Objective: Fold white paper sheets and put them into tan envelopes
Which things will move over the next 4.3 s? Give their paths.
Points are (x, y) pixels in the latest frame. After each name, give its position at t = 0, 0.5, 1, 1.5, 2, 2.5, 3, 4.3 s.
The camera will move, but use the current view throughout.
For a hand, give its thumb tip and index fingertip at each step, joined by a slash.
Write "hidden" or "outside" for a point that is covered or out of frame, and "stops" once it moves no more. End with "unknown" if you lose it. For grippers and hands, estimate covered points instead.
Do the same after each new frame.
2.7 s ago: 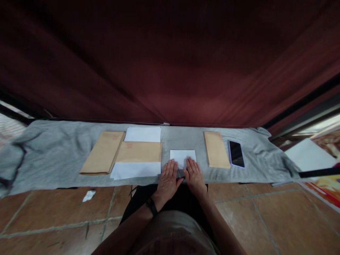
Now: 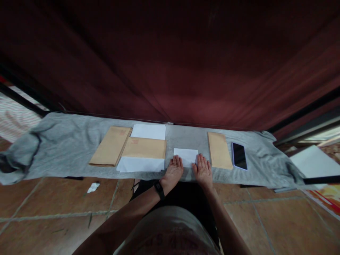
tan envelope: (144, 147) (144, 147) (144, 147) (144, 147) (144, 147) (144, 147) (144, 147) (155, 150)
left hand: (178, 169)/(183, 161) (176, 169)/(182, 161) (179, 155)/(180, 156) (177, 158)/(178, 160) (176, 157)/(177, 153) (189, 164)/(186, 154) (186, 165)/(182, 154) (171, 169)/(174, 163)
right hand: (194, 165)/(198, 156) (194, 169)/(194, 159) (202, 158)/(200, 158) (199, 155)/(200, 152) (185, 161)/(186, 153) (187, 164)/(185, 153) (188, 162)/(191, 152) (172, 158)/(169, 157)

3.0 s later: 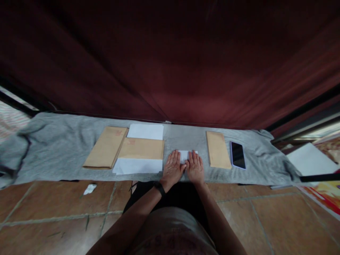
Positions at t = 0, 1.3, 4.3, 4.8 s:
tan envelope: (141, 149) (153, 151) (171, 182) (170, 183)
left hand: (184, 165)/(180, 154) (170, 170)/(172, 163) (155, 186)/(173, 173) (155, 188)/(173, 178)
right hand: (187, 163)/(190, 152) (171, 159)/(167, 158) unknown

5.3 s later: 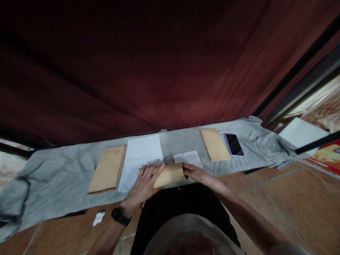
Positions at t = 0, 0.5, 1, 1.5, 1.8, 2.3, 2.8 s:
tan envelope: (164, 176) (158, 171) (158, 171) (157, 172) (158, 172) (164, 170) (165, 169)
left hand: (157, 184)/(163, 166) (153, 182)/(152, 161) (153, 182)/(152, 161) (155, 183)/(153, 162) (156, 183)/(153, 161) (163, 181)/(161, 159) (165, 180)/(163, 159)
right hand: (181, 171)/(176, 168) (193, 162)/(198, 158) (200, 155)/(200, 155) (199, 159)/(198, 161) (198, 160)/(198, 164) (182, 166)/(180, 171) (184, 165)/(184, 166)

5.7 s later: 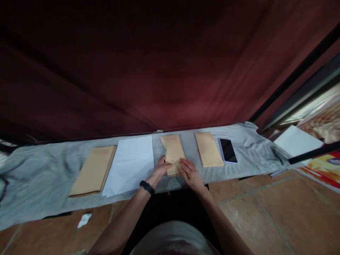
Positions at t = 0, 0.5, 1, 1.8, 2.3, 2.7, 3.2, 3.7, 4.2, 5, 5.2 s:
left hand: (175, 165)/(171, 160) (171, 141)/(168, 144) (169, 141)/(165, 142) (181, 151)/(182, 145) (182, 162)/(184, 153) (176, 173)/(178, 163) (171, 173)/(176, 167) (172, 173)/(176, 168) (178, 150)/(177, 142) (184, 159)/(186, 151) (183, 165)/(186, 157)
right hand: (183, 171)/(179, 163) (181, 173)/(176, 165) (182, 173)/(176, 165) (186, 170)/(183, 160) (188, 169)/(185, 163) (187, 171)/(183, 164) (183, 171)/(180, 166) (182, 171)/(179, 166) (182, 171)/(178, 166) (183, 172)/(180, 169) (185, 172)/(181, 172)

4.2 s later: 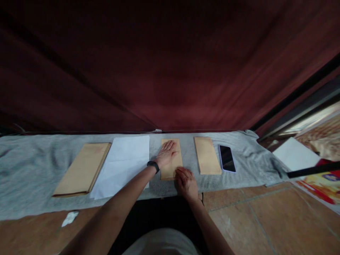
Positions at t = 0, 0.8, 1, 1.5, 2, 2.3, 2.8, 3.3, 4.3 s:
left hand: (176, 153)/(176, 145) (181, 164)/(184, 155) (180, 170)/(184, 161) (176, 188)/(178, 176) (174, 190)/(177, 178) (174, 190)/(177, 178) (173, 190)/(177, 178) (172, 187)/(176, 178) (168, 180)/(174, 179)
right hand: (179, 177)/(175, 171) (180, 177)/(176, 174) (182, 178)/(178, 178) (180, 177)/(175, 173) (172, 163)/(168, 156) (172, 154)/(171, 146) (167, 165)/(162, 158) (172, 149)/(173, 141) (181, 177)/(178, 175)

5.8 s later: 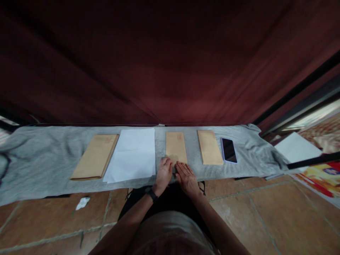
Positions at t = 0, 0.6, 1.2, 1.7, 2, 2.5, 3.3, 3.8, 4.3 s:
left hand: (171, 164)/(174, 166) (179, 174)/(182, 165) (175, 176)/(176, 163) (183, 165)/(184, 156) (184, 157)/(184, 148) (178, 146)/(174, 137) (182, 145)/(186, 139) (185, 154)/(187, 148) (186, 167)/(186, 156)
right hand: (177, 175)/(175, 165) (184, 173)/(181, 164) stops

